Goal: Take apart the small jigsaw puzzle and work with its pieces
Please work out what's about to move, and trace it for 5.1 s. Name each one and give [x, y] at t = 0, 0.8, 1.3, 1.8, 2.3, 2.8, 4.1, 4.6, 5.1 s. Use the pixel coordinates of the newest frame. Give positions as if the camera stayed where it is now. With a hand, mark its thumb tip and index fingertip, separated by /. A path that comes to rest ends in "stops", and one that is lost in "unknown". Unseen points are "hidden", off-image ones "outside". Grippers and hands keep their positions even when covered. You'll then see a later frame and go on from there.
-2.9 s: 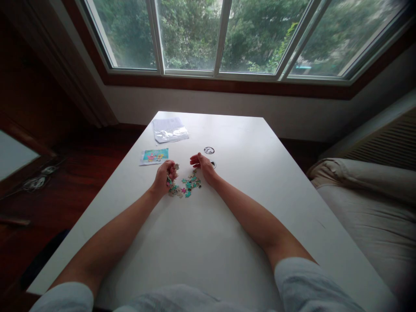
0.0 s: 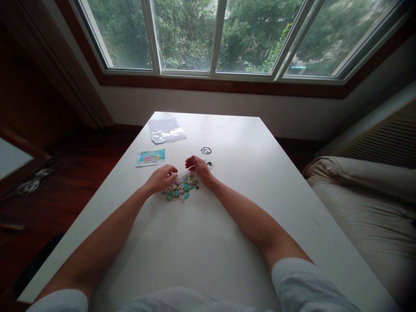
left hand: [176, 175]/[178, 172] [172, 195]/[178, 189] [171, 187]/[177, 189] [176, 182]/[172, 186] [179, 180]/[173, 185] [178, 179]/[172, 184] [179, 180]/[179, 180] [184, 187]/[185, 177] [177, 175]/[179, 173]

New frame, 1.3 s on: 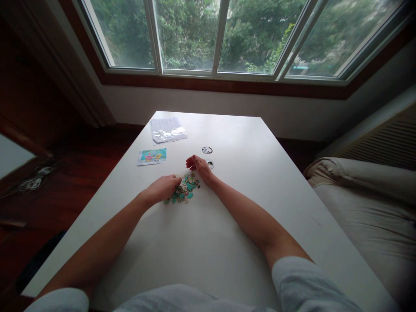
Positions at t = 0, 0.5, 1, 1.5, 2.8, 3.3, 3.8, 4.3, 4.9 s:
left hand: [172, 186]/[178, 188] [178, 180]/[174, 185] [180, 179]/[175, 183] [180, 178]/[174, 183] [180, 179]/[181, 179] [185, 185]/[187, 176] [178, 174]/[180, 172] [179, 177]/[180, 174] [189, 187]/[189, 178]
right hand: [194, 155]/[188, 163] [194, 155]/[188, 163] [194, 155]/[187, 163] [194, 155]/[187, 163] [193, 156]/[187, 164] [193, 156]/[186, 162] [190, 156]/[182, 162] [194, 155]/[187, 161] [204, 151]/[196, 155]

